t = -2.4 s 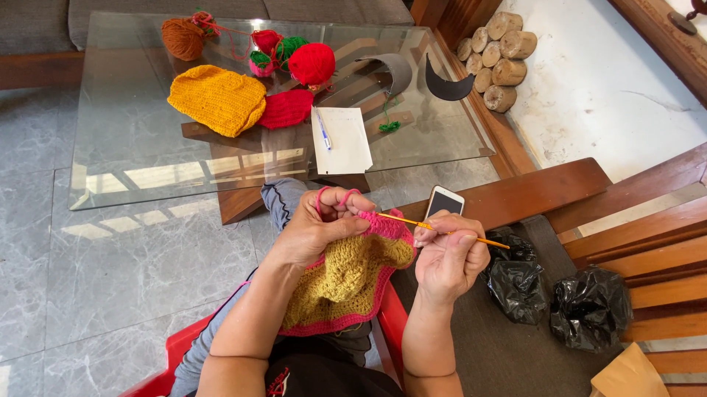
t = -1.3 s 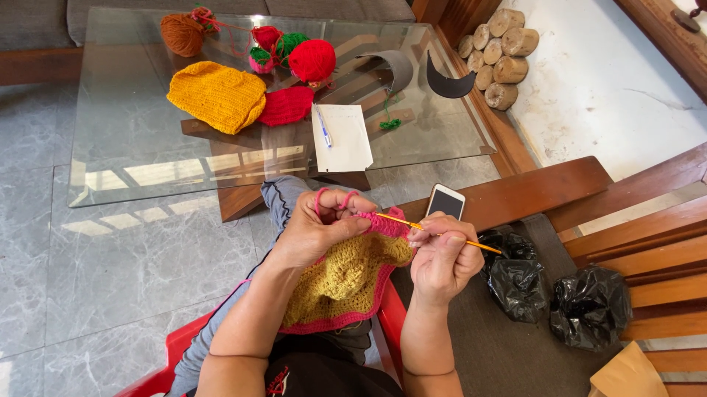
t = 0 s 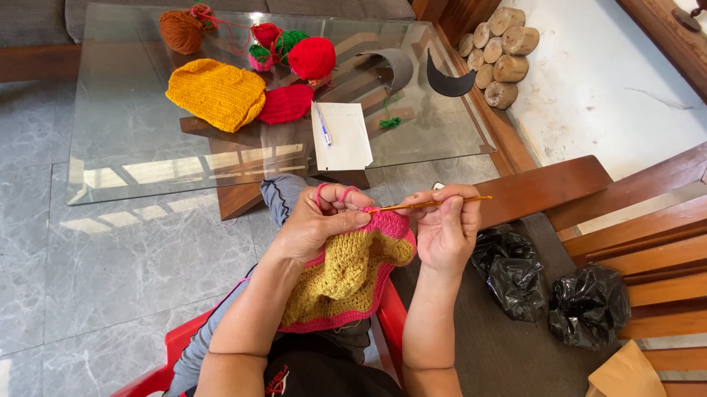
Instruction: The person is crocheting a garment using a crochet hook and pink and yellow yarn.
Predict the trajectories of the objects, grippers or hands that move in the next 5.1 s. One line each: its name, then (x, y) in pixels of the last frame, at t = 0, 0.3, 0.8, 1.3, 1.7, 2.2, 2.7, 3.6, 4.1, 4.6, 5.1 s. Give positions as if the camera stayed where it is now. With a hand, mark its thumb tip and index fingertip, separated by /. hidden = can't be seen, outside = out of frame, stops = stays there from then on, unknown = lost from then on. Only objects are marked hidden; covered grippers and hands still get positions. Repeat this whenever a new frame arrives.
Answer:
orange crochet hook: (431, 204) (435, 211) (439, 219) (442, 228) (440, 228) (421, 217) (403, 225) (399, 230) (400, 222) (398, 218) (427, 217)
left hand: (363, 217)/(365, 206) (364, 218)/(366, 206) (366, 219)/(368, 207) (370, 219)/(370, 213) (368, 219)/(370, 206) (366, 218)/(370, 188) (367, 215)/(369, 181) (364, 213)/(371, 185) (369, 217)/(374, 210) (372, 210)/(375, 208) (371, 202)/(373, 199)
right hand: (458, 199)/(443, 195) (462, 210)/(449, 203) (462, 218)/(449, 212) (462, 225)/(454, 220) (468, 225)/(459, 219) (433, 215)/(425, 210) (385, 213)/(387, 208) (385, 209)/(384, 207) (391, 207)/(391, 203) (382, 212)/(385, 202) (425, 217)/(418, 202)

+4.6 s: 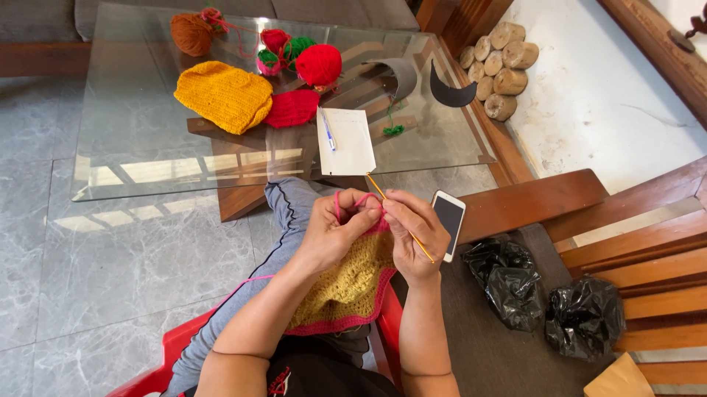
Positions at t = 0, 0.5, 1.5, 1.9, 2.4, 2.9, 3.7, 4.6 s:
orange crochet hook: (401, 219) (429, 219) (447, 219) (441, 217) (440, 217) (440, 219) (441, 229) (419, 221)
left hand: (375, 211)/(378, 209) (373, 203)/(376, 200) (374, 210)/(375, 205) (376, 212)/(377, 206) (372, 214)/(369, 209) (362, 205)/(365, 200) (368, 214)/(372, 208) (369, 217)/(378, 178)
right hand: (385, 213)/(389, 203) (427, 219)/(420, 204) (451, 218)/(438, 211) (443, 219)/(432, 208) (443, 221)/(432, 210) (441, 220)/(431, 210) (442, 231)/(431, 221) (411, 220)/(407, 212)

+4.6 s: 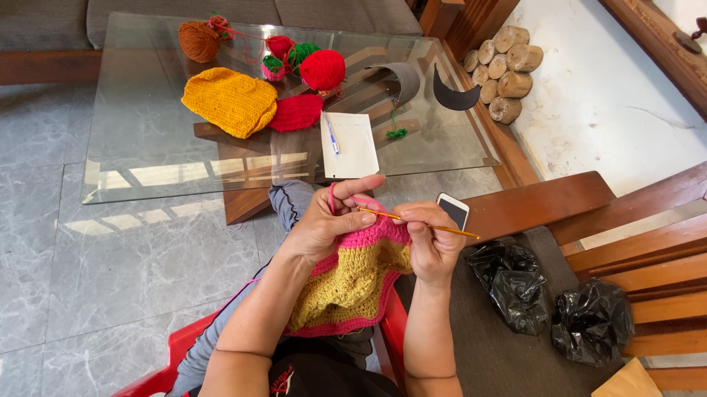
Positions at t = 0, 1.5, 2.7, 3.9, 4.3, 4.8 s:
orange crochet hook: (420, 223) (433, 229) (416, 219) (361, 231) (340, 262) (351, 279)
yellow and pink crochet piece: (350, 276) (346, 280) (345, 275) (342, 273) (336, 279) (323, 285)
left hand: (370, 219)/(379, 180) (364, 241)/(365, 164) (370, 231)/(342, 153) (348, 219)/(341, 160) (307, 243)/(320, 184) (289, 248)/(294, 220)
right hand: (412, 222)/(407, 214) (432, 230)/(425, 224) (408, 214)/(407, 210) (355, 224)/(353, 223) (325, 256)/(333, 255) (337, 277)/(344, 269)

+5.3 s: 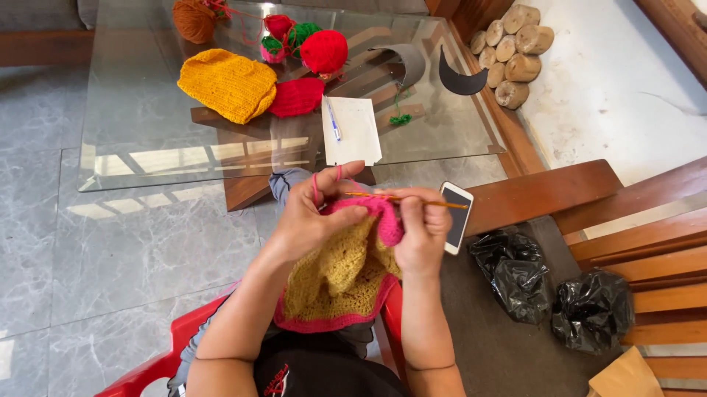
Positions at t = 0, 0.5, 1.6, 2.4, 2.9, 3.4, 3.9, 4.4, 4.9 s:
orange crochet hook: (407, 200) (423, 209) (424, 211) (434, 210) (435, 207) (452, 215) (456, 233) (426, 220) (422, 221)
yellow and pink crochet piece: (339, 265) (352, 271) (349, 270) (357, 269) stops
left hand: (361, 210)/(361, 167) (395, 206)/(370, 139) (376, 218)/(382, 166) (396, 218)/(356, 144) (391, 223)/(356, 147) (385, 227)/(368, 149) (377, 229)/(372, 154) (393, 218)/(364, 156) (374, 214)/(372, 158)
right hand: (410, 198)/(402, 196) (422, 204)/(419, 199) (426, 210)/(420, 204) (442, 211)/(435, 203) (448, 210)/(437, 202) (461, 219)/(454, 208) (464, 238)/(458, 226) (421, 220)/(422, 211) (418, 224)/(420, 213)

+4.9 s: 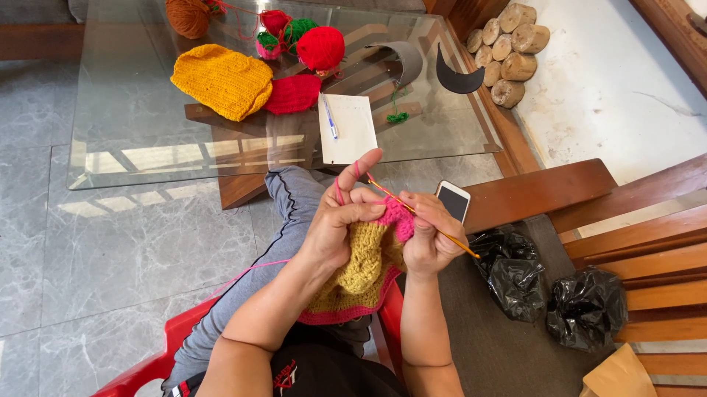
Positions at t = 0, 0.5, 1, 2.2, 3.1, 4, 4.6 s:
orange crochet hook: (424, 218) (446, 238) (451, 226) (455, 219) (349, 344) (418, 211) (380, 210)
yellow and pink crochet piece: (357, 265) (350, 264) (348, 268) (371, 281) (310, 348) (321, 265) (306, 272)
left hand: (376, 210)/(374, 156) (360, 214)/(375, 173) (369, 224)/(381, 190) (420, 232)/(421, 188) (274, 335)/(277, 297) (377, 211)/(369, 202) (367, 216)/(350, 157)
right hand: (420, 220)/(422, 210) (446, 242)/(437, 225) (458, 224)/(451, 217) (445, 213)/(443, 209) (403, 369)/(403, 351) (396, 212)/(392, 203) (373, 205)/(374, 194)

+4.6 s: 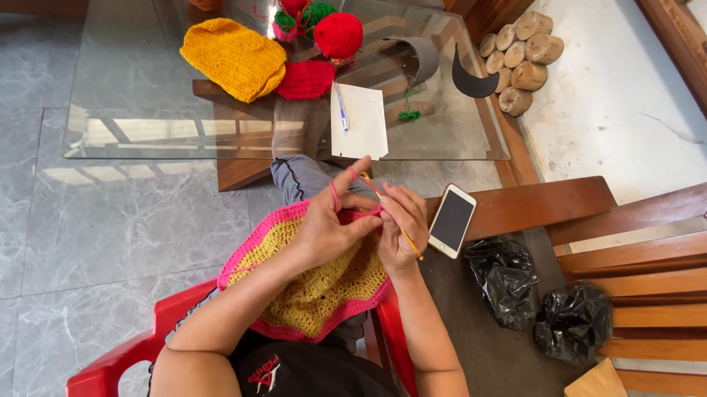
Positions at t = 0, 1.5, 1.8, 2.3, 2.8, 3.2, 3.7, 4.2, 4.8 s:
orange crochet hook: (392, 216) (434, 216) (440, 217) (427, 234) (405, 240) (437, 236) (434, 229) (433, 234) (432, 239)
yellow and pink crochet piece: (309, 273) (320, 266) (321, 267) stops
left hand: (378, 221)/(366, 157) (375, 222)/(385, 184) (374, 223)/(385, 188) (370, 221)/(379, 188) (381, 229)/(393, 196) (372, 215)/(372, 207) (363, 231)/(359, 228) (392, 228)/(362, 158) (378, 229)/(373, 170)
right hand: (385, 210)/(387, 199) (441, 216)/(426, 214) (441, 218)/(428, 214) (416, 229)/(413, 221) (395, 229)/(399, 226) (430, 232)/(428, 227) (438, 229)/(428, 227) (428, 230)/(425, 225) (427, 235)/(426, 227)

